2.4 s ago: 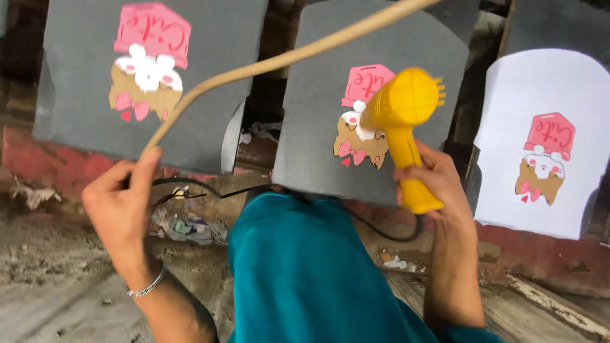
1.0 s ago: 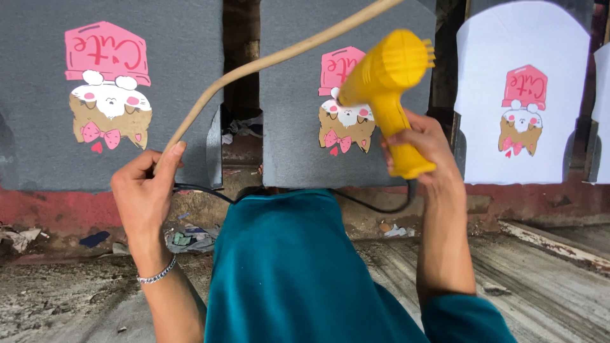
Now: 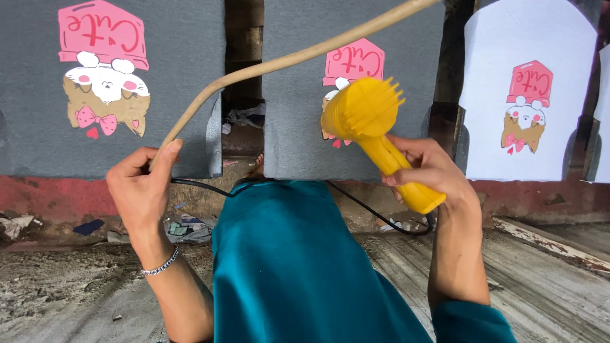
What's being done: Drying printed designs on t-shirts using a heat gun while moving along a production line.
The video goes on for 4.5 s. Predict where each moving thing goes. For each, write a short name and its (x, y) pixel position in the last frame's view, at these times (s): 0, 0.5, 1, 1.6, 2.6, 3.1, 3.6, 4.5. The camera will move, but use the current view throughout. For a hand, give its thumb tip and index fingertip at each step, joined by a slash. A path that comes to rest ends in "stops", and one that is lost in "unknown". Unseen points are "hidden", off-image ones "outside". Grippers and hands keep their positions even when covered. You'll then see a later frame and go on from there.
yellow heat gun: (369, 127) (375, 126) (397, 150) (423, 145) (445, 138) (435, 109) (443, 77) (407, 80)
beige power cable: (272, 65) (260, 71) (250, 74) (253, 73) (433, 200) (451, 244) (437, 230) (446, 253)
left hand: (176, 143)/(178, 160) (181, 146)/(182, 162) (176, 148)/(177, 163) (180, 144)/(181, 158) (289, 244)/(287, 255) (292, 255)/(286, 277) (278, 250)/(266, 277) (285, 263)/(283, 279)
right hand: (391, 183)/(369, 143) (386, 181)/(371, 145) (406, 207)/(389, 174) (416, 203)/(407, 167) (438, 193)/(430, 157) (423, 161)/(417, 129) (428, 130)/(422, 105) (408, 138)/(397, 108)

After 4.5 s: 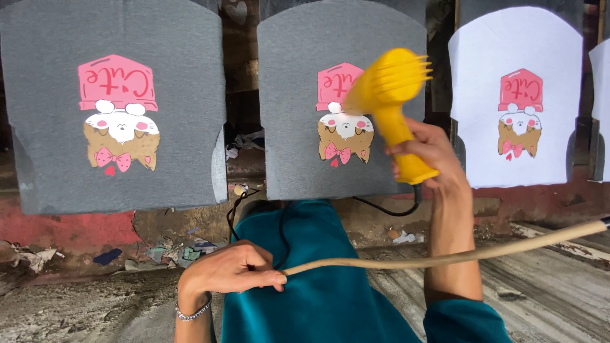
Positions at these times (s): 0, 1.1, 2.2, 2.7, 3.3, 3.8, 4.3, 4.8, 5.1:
yellow heat gun: (387, 98) (371, 46) (425, 54) (435, 87) (430, 80) (307, 116) (100, 170) (63, 167) (55, 169)
beige power cable: (438, 260) (452, 213) (486, 190) (492, 178) (499, 165) (352, 232) (129, 295) (126, 273) (80, 271)
left hand: (283, 279)/(283, 294) (307, 246)/(309, 266) (322, 234)/(322, 255) unknown
right hand: (394, 152)/(382, 124) (386, 100)/(367, 70) (427, 100)/(416, 82) (439, 125)/(426, 100) (433, 127)/(405, 115) (331, 173)/(301, 148) (98, 231)/(104, 214) (64, 226)/(73, 196) (60, 227)/(63, 195)

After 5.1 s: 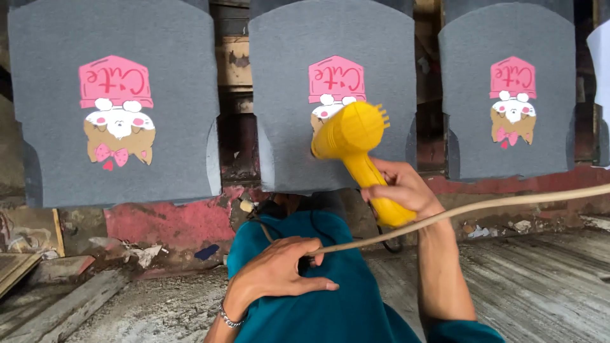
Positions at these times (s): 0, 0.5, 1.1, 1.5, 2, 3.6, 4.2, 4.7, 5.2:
yellow heat gun: (355, 146) (347, 126) (347, 99) (356, 87) (356, 101) (405, 98) (397, 104) (405, 115) (402, 160)
beige power cable: (448, 213) (437, 224) (472, 225) (515, 202) (507, 197) hidden hidden (453, 207) (447, 212)
left hand: (333, 283)/(316, 269) (316, 277)/(288, 276) (293, 286)/(261, 280) (283, 261)/(265, 269) (284, 256)/(267, 255) unknown
right hand: (364, 191)/(352, 168) (351, 178)/(340, 151) (346, 142)/(340, 124) (348, 134)/(342, 119) (360, 142)/(346, 123) (392, 143)/(395, 111) (395, 147)/(387, 122) (409, 166)/(398, 135) (423, 205)/(405, 173)

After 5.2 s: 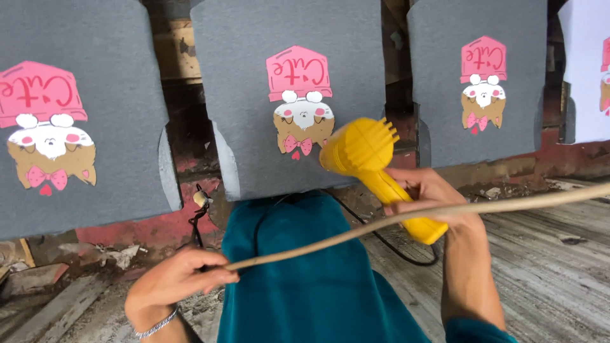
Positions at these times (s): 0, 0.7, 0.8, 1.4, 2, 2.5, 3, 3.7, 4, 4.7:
yellow heat gun: (367, 164) (364, 144) (360, 116) (387, 109) (334, 84) (318, 70) (293, 70) (293, 31) (326, 19) (367, 41)
beige power cable: (415, 214) (414, 213) (413, 211) (413, 217) (427, 236) (413, 247) (410, 241) (408, 242) (409, 240) (413, 227)
left hand: (233, 277)/(233, 288) (228, 278)/(225, 291) (233, 278)/(227, 293) (235, 283)/(229, 295) (267, 294)/(263, 306) (258, 306)/(263, 311) (258, 307)/(269, 302) (255, 305)/(266, 300) (251, 302)/(264, 298) (240, 295)/(249, 294)
right hand: (389, 212)/(370, 177) (379, 194)/(363, 165) (366, 168)/(357, 136) (393, 161)/(383, 142) (350, 138)/(339, 124) (337, 125)/(323, 108) (315, 123)/(296, 88) (313, 93)/(296, 60) (337, 77)/(327, 57) (370, 96)/(362, 78)

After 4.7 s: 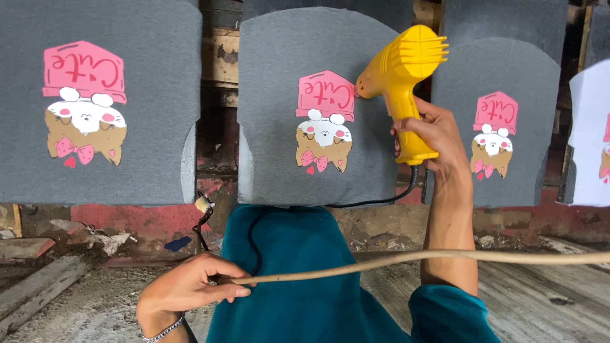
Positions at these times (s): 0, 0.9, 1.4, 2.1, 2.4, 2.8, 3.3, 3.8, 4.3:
yellow heat gun: (400, 78) (355, 139) (364, 171) (162, 167) (41, 145) outside outside outside outside
beige power cable: (419, 254) (403, 267) (382, 279) (191, 330) outside outside outside outside outside
left hand: (244, 293)/(252, 295) (244, 297)/(253, 293) (243, 310)/(229, 303) outside/(115, 341) outside outside outside outside outside
right hand: (396, 127)/(390, 110) (363, 197)/(352, 159) (375, 224)/(363, 185) (178, 226)/(170, 196) (54, 210)/(58, 158) outside/(13, 168) outside (1, 188)/(18, 138) outside

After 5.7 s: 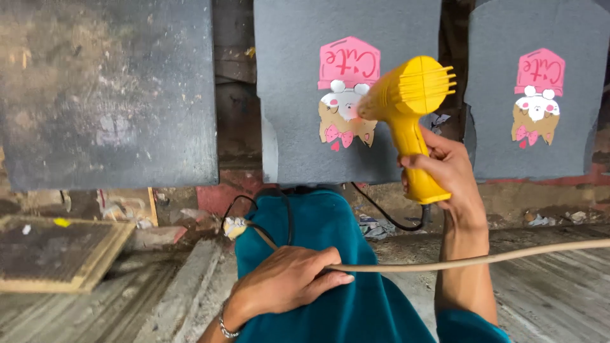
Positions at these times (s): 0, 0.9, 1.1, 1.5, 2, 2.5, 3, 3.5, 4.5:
yellow heat gun: (406, 110) (405, 136) (422, 159) (422, 139) (442, 98) (392, 117) (372, 64) (407, 62) (369, 7)
beige power cable: (438, 265) (438, 269) (443, 266) (444, 263) (452, 260) (456, 237) (464, 226) (460, 221) (458, 239)
left hand: (348, 278)/(325, 279) (347, 278)/(325, 284) (347, 277)/(324, 281) (350, 276)/(327, 277) (349, 272)/(330, 278) (343, 253)/(329, 262) (336, 245)/(327, 255) (325, 242)/(313, 252) (306, 255)/(294, 264)
right hand: (406, 164)/(399, 128) (406, 192)/(401, 149) (427, 210)/(421, 167) (422, 192)/(415, 154) (431, 153)/(425, 129) (406, 169)/(393, 130) (389, 119)/(372, 78) (424, 113)/(408, 75) (382, 67)/(367, 26)

